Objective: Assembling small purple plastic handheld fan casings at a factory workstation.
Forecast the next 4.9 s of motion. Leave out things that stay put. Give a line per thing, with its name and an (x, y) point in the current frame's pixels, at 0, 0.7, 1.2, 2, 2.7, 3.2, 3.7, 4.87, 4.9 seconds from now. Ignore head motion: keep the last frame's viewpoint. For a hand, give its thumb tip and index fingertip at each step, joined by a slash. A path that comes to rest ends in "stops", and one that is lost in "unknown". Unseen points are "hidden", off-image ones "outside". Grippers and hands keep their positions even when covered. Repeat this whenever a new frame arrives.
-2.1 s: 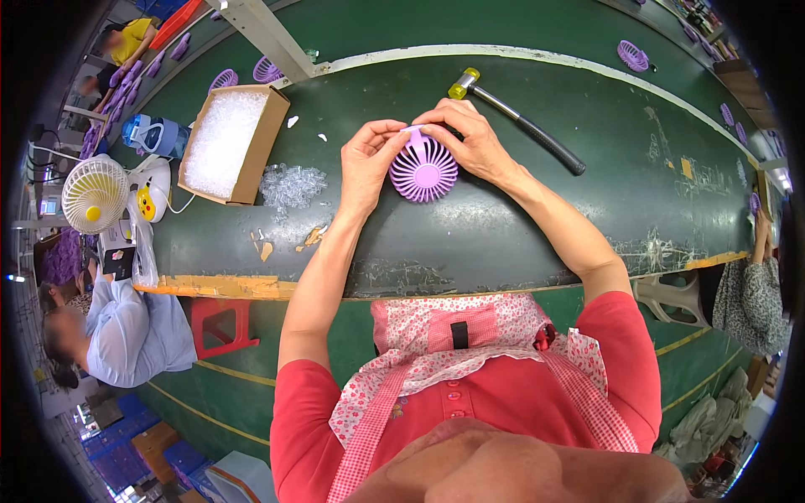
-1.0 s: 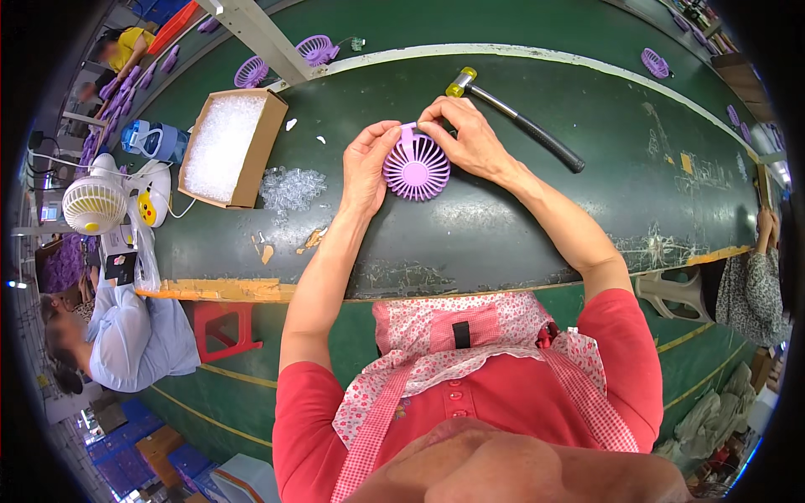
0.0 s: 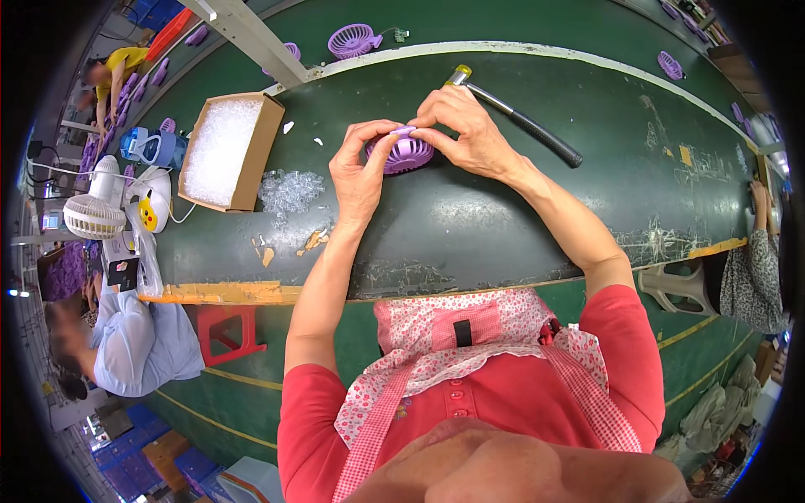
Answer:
purple fan casing: (402, 152) (616, 48) stops
purple fan casing: (352, 41) (352, 41) (378, 36) (374, 130) (382, 130) (409, 154) (422, 142) (414, 149) (413, 150)
left hand: (395, 138)/(393, 128) (415, 132)/(404, 114) (406, 136)/(391, 106) (399, 143)/(400, 131) (409, 142)/(405, 134) (404, 134)/(398, 114) (435, 164)/(424, 132) (282, 162)/(277, 163) (282, 165)/(276, 166)
right hand: (416, 137)/(419, 128) (427, 32)/(423, 13) (408, 58)/(414, 45) (420, 143)/(418, 135) (423, 130)/(413, 129) (423, 121)/(420, 119) (468, 104)/(460, 91) (437, 120)/(430, 107) (436, 121)/(429, 108)

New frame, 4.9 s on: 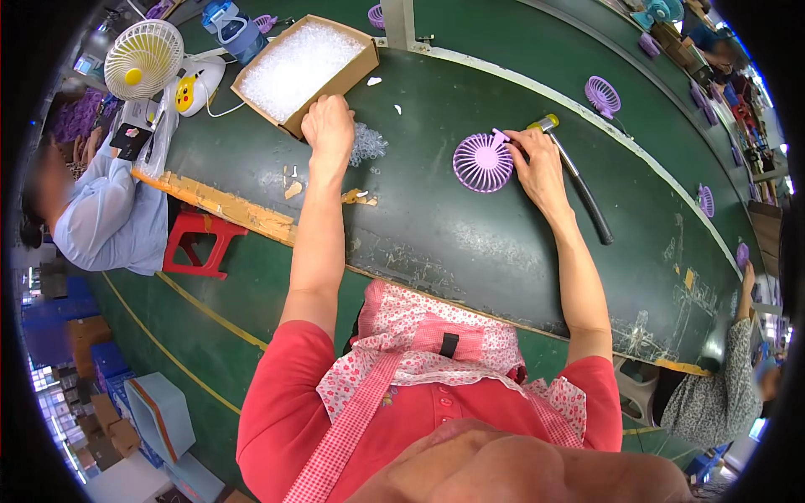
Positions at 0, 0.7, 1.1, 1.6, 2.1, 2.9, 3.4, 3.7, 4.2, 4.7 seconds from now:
purple fan casing: (483, 162) (499, 168) (496, 175) (513, 176) (510, 183) (509, 186) (624, 112) (638, 126) stops
purple fan casing: (377, 16) (377, 16) (377, 16) (377, 16) (377, 16) (377, 16) (377, 16) (564, 62) (446, 116) (445, 130)
left hand: (347, 111)/(341, 109) (460, 118)/(464, 112) (467, 128)/(472, 121) (481, 140)/(489, 131) (477, 145)/(480, 136) (479, 143)/(484, 138) (480, 135)/(485, 131) (495, 136)/(500, 132) (492, 155)/(505, 139) (490, 159)/(492, 152)
right hand: (508, 148)/(508, 134) (501, 143)/(501, 131) (492, 148)/(492, 136) (505, 146)/(503, 136) (497, 151)/(498, 142) (500, 149)/(496, 146) (597, 91)/(602, 82) (559, 86)/(567, 79) (507, 145)/(503, 120) (509, 156)/(510, 153)

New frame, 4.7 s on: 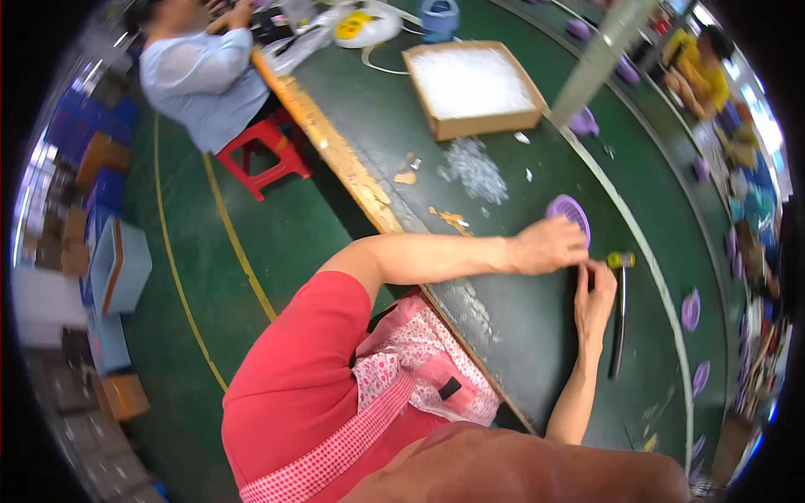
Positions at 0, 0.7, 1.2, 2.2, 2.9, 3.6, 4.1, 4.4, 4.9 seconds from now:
purple fan casing: (569, 223) (595, 243) (597, 276) (600, 278) (587, 272) (592, 281) (589, 282) stops
left hand: (569, 260)/(575, 256) (574, 251)/(575, 244) (580, 246)/(586, 235) (565, 277)/(582, 260) (476, 139)/(477, 136) (567, 214)/(573, 211) (572, 235)/(579, 231) (573, 238)/(582, 232) (572, 235)/(576, 235)
right hand: (584, 267)/(585, 265) (587, 258)/(582, 247) (598, 257)/(598, 251) (616, 299)/(623, 287) (592, 265)/(595, 253) (584, 257)/(591, 248) stops

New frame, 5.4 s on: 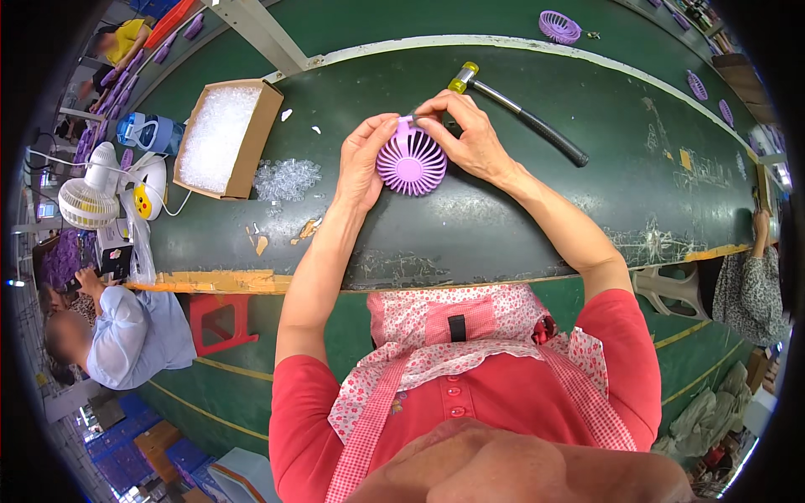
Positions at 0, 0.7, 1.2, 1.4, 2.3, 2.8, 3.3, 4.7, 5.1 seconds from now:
purple fan casing: (411, 161) (412, 162) (404, 144) (407, 150) (702, 94) stops
left hand: (391, 124)/(396, 117) (392, 122)/(397, 118) (397, 132)/(396, 121) (402, 137)/(401, 126) (295, 488)/(277, 394) (260, 431)/(264, 355) (256, 440)/(281, 345) (271, 389)/(288, 328) (263, 411)/(288, 345)
right hand: (422, 126)/(423, 114) (421, 123)/(425, 117) (416, 136)/(419, 122) (420, 139)/(422, 128) (437, 93)/(428, 76) (430, 118)/(418, 110) (429, 120)/(419, 115) unknown

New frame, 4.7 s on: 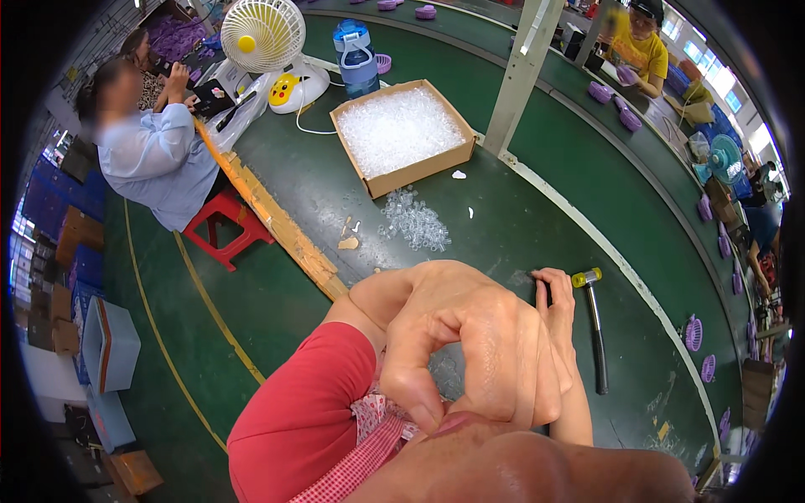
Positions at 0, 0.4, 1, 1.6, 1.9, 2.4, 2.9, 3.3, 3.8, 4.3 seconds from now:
handful of clear plastic pieces: hidden hidden hidden hidden hidden hidden (406, 114) (406, 107) (438, 102) (441, 180)
left hand: (414, 436)/(437, 390) (394, 449)/(430, 404) (450, 465)/(453, 430) (394, 142)/(397, 102) (407, 150)/(409, 107) (419, 138)/(422, 102) (416, 124)/(416, 105) (414, 113)/(414, 103) (451, 110)/(452, 99) (457, 183)/(455, 174)

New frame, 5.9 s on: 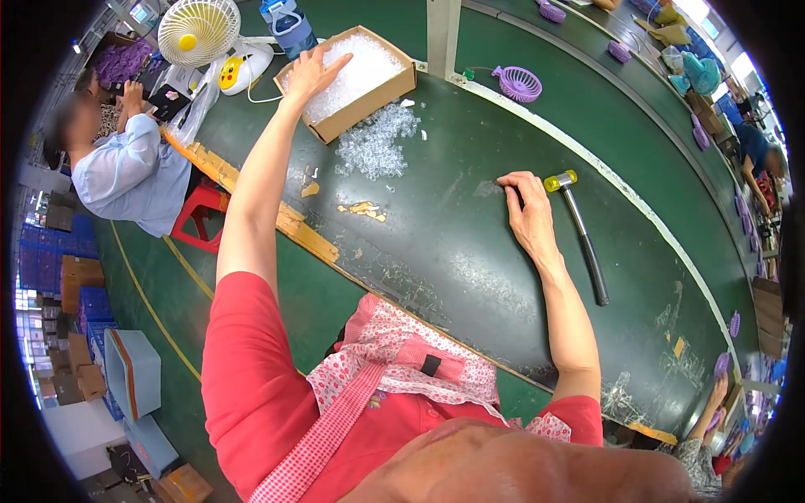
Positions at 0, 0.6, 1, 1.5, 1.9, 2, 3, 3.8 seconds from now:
handful of clear plastic pieces: hidden (342, 61) (346, 55) (377, 54) (405, 124) (406, 123) (410, 130) (404, 121)
left hand: (350, 61)/(327, 46) (358, 60)/(347, 50) (356, 53)/(347, 47) (394, 55)/(388, 46) (423, 121)/(414, 115) (424, 123)/(415, 118) (416, 122)/(415, 107) (418, 175)/(419, 135)

